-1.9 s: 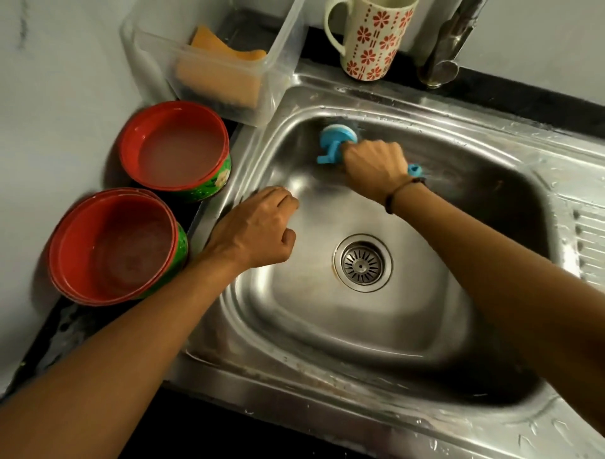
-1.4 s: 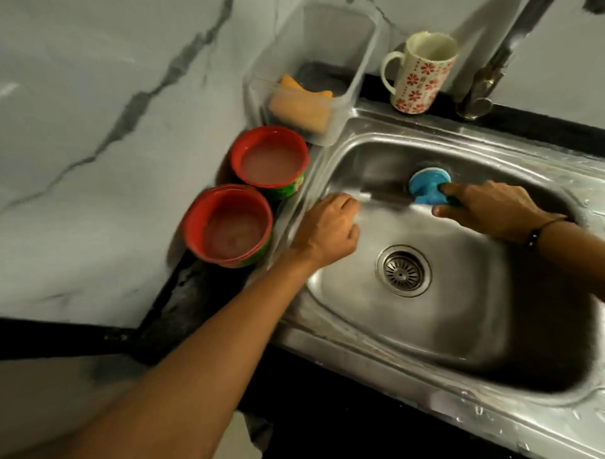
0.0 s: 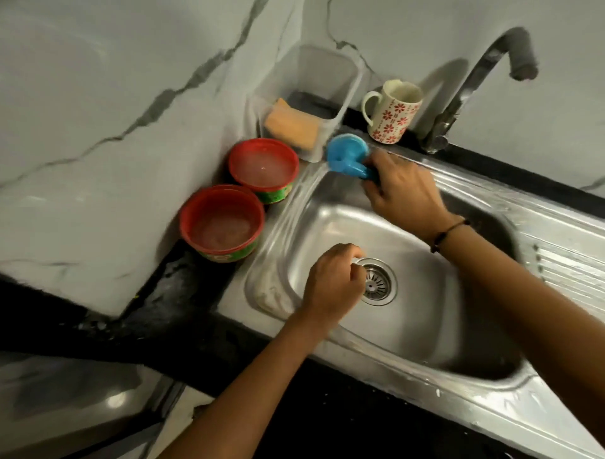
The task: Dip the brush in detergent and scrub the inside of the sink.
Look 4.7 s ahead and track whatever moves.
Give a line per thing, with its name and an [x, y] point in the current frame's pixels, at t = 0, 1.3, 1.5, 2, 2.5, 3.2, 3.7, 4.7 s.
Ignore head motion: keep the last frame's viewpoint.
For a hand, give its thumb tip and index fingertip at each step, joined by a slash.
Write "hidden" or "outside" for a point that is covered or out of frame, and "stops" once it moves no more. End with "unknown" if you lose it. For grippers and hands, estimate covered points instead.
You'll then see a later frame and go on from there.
blue dish scrub brush: [354, 163] [430, 213] [443, 220] [432, 225] [423, 230] [405, 231] [410, 224] [445, 239]
left hand: [356, 263]/[360, 252] [387, 203]/[388, 199] [400, 206]/[400, 201] [406, 210]/[405, 206] [408, 215]/[405, 211] [410, 217]/[405, 212] [420, 223]/[418, 217] [419, 228]/[419, 218]
right hand: [362, 176]/[366, 158] [437, 228]/[435, 208] [450, 235]/[450, 221] [438, 238]/[440, 232] [425, 238]/[427, 237] [398, 230]/[402, 241] [406, 226]/[408, 229] [444, 249]/[449, 243]

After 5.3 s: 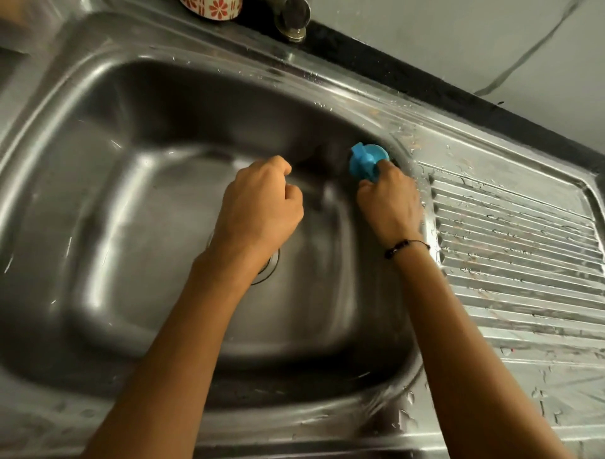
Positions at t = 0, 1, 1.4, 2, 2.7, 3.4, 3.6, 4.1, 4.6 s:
blue dish scrub brush: [370, 165] [295, 184] outside outside [391, 150] [389, 149] [361, 133] [358, 221] [365, 177]
left hand: [283, 177]/[285, 156] [229, 169]/[236, 161] [46, 239]/[57, 215] [10, 282]/[32, 229] [289, 251]/[293, 231] [348, 201]/[343, 187] [347, 192]/[342, 180] [330, 179]/[324, 174] [330, 187]/[323, 184]
right hand: [369, 180]/[377, 168] [277, 194]/[278, 184] outside outside [398, 178]/[390, 133] [407, 150]/[394, 127] [365, 135]/[364, 113] [352, 216]/[356, 208] [365, 167]/[378, 159]

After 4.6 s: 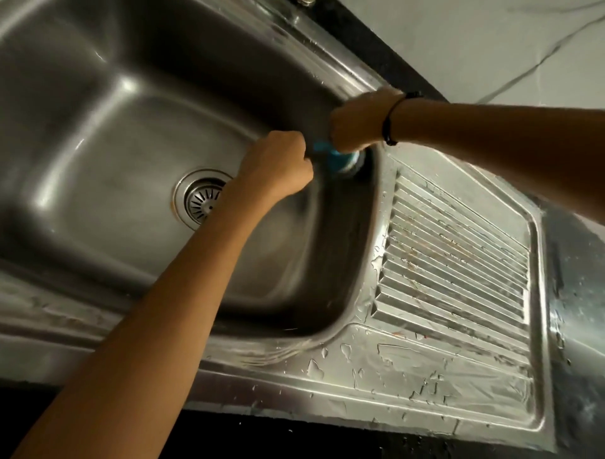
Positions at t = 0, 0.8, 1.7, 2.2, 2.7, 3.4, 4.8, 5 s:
blue dish scrub brush: [338, 155] [350, 170] [320, 181] [313, 188] [306, 183] [336, 164] [341, 144] [268, 98]
left hand: [303, 154]/[298, 152] [301, 157]/[295, 160] [305, 171]/[299, 174] [301, 187]/[296, 187] [286, 188]/[281, 191] [292, 192]/[289, 195] [289, 180]/[284, 177] [273, 172]/[268, 168]
right hand: [340, 145]/[354, 142] [354, 166]/[366, 167] [329, 187]/[332, 173] [318, 192]/[321, 177] [310, 178]/[317, 171] [331, 175]/[327, 156] [344, 161]/[330, 125] [269, 110]/[254, 78]

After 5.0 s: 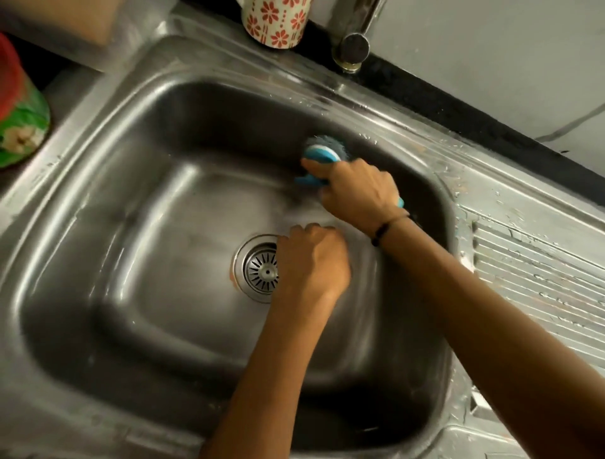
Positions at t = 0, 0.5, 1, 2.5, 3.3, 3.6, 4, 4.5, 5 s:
blue dish scrub brush: [321, 167] [321, 166] [336, 177] [229, 169] outside outside outside [416, 367] [406, 321]
left hand: [333, 243]/[326, 237] [305, 221]/[297, 215] [285, 210]/[275, 209] [237, 195]/[222, 187] [6, 286]/[33, 243] [43, 292]/[69, 244] [63, 288]/[89, 241] [302, 318]/[310, 299] [349, 345]/[359, 351]
right hand: [323, 179]/[306, 149] [321, 173]/[304, 143] [337, 194]/[318, 161] [239, 193]/[239, 165] outside outside outside [440, 366]/[399, 345] [392, 311]/[386, 295]

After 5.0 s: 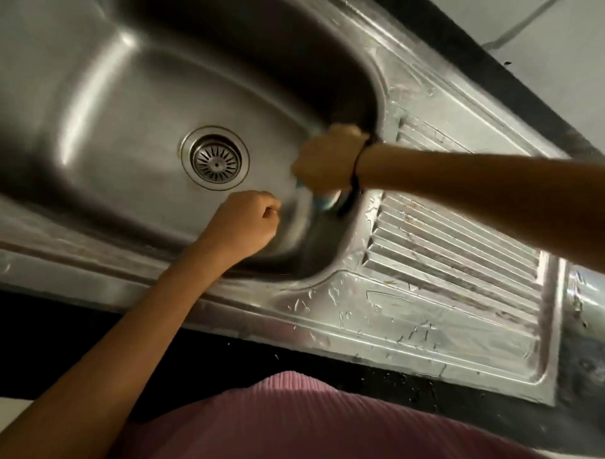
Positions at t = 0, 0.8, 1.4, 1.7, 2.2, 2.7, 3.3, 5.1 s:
blue dish scrub brush: [323, 195] [308, 130] [303, 177] [276, 239] [280, 237] [272, 239] [278, 236] hidden
left hand: [270, 209]/[281, 217] [253, 207]/[261, 199] [252, 214]/[253, 214] [247, 227]/[243, 235] [259, 233]/[252, 246] [235, 232]/[233, 227] [213, 245]/[214, 247] [234, 235]/[239, 245]
right hand: [311, 183]/[310, 175] [319, 129]/[322, 133] [294, 175]/[297, 175] [267, 242]/[270, 233] [281, 236]/[290, 228] [272, 243]/[286, 237] [280, 237]/[294, 243] unknown

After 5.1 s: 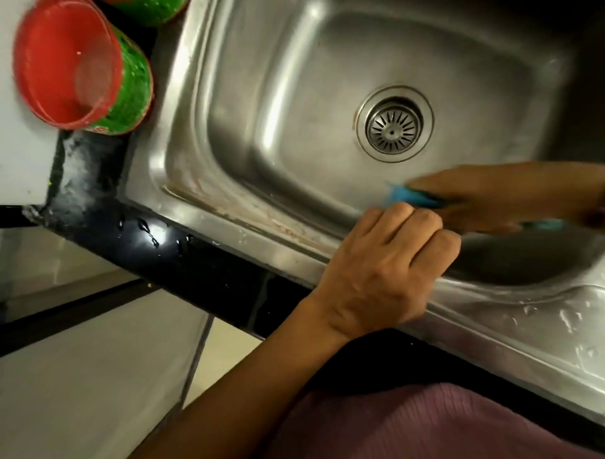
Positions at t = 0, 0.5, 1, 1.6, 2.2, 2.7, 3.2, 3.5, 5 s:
blue dish scrub brush: hidden [375, 195] [345, 183] [306, 163] outside outside [283, 153] [392, 200] [290, 157]
left hand: [435, 229]/[434, 238] [321, 219]/[311, 226] [313, 212]/[308, 218] [302, 204]/[299, 217] [177, 126]/[194, 143] [229, 178]/[240, 168] [250, 191]/[263, 198] [253, 197]/[265, 221] [273, 196]/[283, 214]

